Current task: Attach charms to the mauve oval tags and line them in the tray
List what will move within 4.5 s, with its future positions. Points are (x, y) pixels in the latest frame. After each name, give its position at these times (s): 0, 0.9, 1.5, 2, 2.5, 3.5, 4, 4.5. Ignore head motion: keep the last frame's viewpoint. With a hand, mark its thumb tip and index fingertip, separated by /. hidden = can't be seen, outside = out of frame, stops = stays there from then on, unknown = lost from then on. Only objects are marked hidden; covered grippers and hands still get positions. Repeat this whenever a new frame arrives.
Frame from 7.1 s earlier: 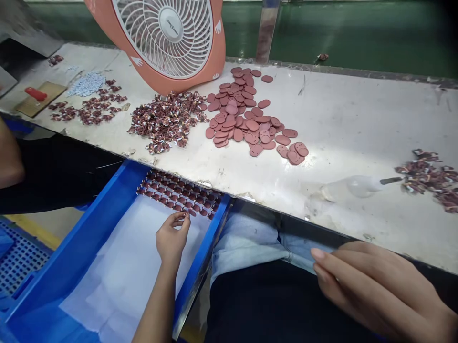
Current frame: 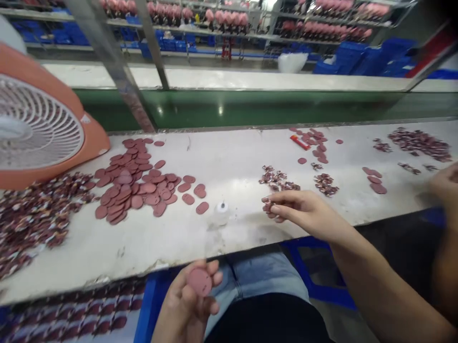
mauve oval tag: (199, 281) (208, 302) (208, 301) (250, 264) (220, 286) (212, 309) (199, 318) (186, 316)
brown and white charm: (269, 207) (217, 295) (214, 303) (218, 298) (224, 290) (220, 326) (202, 327) (188, 319)
left hand: (203, 275)/(204, 265) (210, 293)/(226, 296) (212, 290)/(227, 297) unknown
right hand: (267, 206)/(261, 207) (232, 293)/(223, 294) (231, 301)/(216, 305) (224, 296)/(218, 284) (228, 291)/(218, 299) (236, 316)/(218, 324) (230, 330)/(203, 309) (212, 309)/(197, 305)

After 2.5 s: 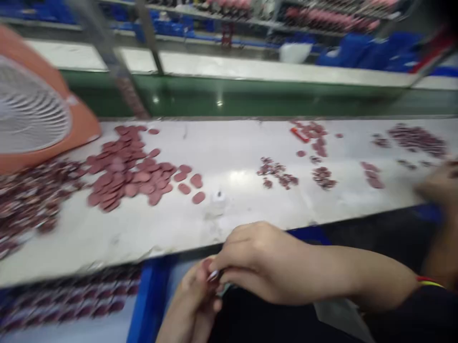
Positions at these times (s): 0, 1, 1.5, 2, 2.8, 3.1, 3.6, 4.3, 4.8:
mauve oval tag: (210, 272) (203, 297) (190, 305) (177, 304) (107, 306) outside (102, 330) (103, 322) (103, 322)
brown and white charm: (214, 276) (211, 313) (193, 314) (177, 307) (85, 329) outside (89, 336) (96, 323) (96, 323)
right hand: (221, 280)/(210, 287) (227, 303)/(209, 312) (221, 317)/(194, 297) (204, 297)/(188, 294) (167, 297)/(154, 299) (190, 312)/(183, 321) (208, 279)/(200, 288) (230, 242)/(226, 240) (218, 219)/(223, 205)

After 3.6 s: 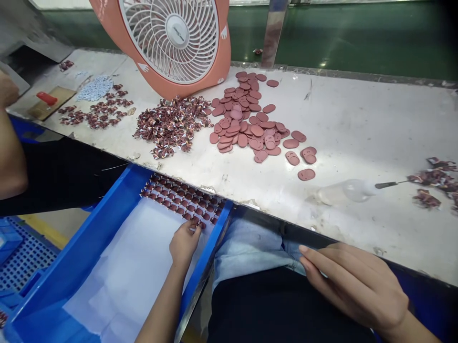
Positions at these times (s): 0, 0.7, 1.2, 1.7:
mauve oval tag: (200, 225) (210, 223) stops
brown and white charm: (193, 223) (206, 221) stops
clear needle-tip glue bottle: (347, 192) (347, 192) (354, 196) (404, 229)
left hand: (199, 225)/(197, 225) (198, 217)/(193, 215) (308, 174)/(306, 170) (361, 223)/(324, 226)
right hand: (308, 254)/(303, 257) (344, 235)/(352, 233) (337, 204)/(344, 191) (345, 227)/(358, 218)

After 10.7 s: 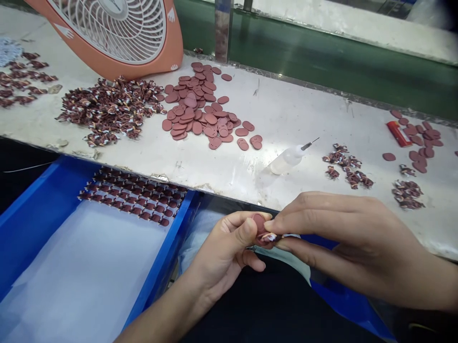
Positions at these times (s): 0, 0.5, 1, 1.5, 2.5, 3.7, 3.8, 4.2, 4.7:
mauve oval tag: (259, 228) (247, 226) (240, 223) (223, 197) (166, 231) hidden hidden hidden hidden
brown and white charm: (270, 238) (254, 230) (247, 226) (215, 214) (159, 236) hidden hidden hidden hidden
pile of mauve oval tags: (198, 109) (198, 109) (198, 109) (198, 109) (198, 109) (198, 109) (198, 109) (197, 111) (199, 134)
left hand: (258, 215)/(267, 233) (243, 213)/(258, 232) (234, 211)/(251, 226) (216, 222)/(209, 219) (164, 232)/(167, 230) (218, 145)/(209, 143) (223, 138)/(213, 133) (246, 149)/(250, 142) (201, 100)/(194, 83)
right hand: (284, 244)/(269, 234) (268, 241)/(254, 222) (254, 233)/(241, 219) (231, 215)/(221, 209) (230, 229)/(225, 227) (269, 176)/(292, 152) (281, 173)/(296, 149) (297, 102)/(296, 103) (209, 87)/(208, 77)

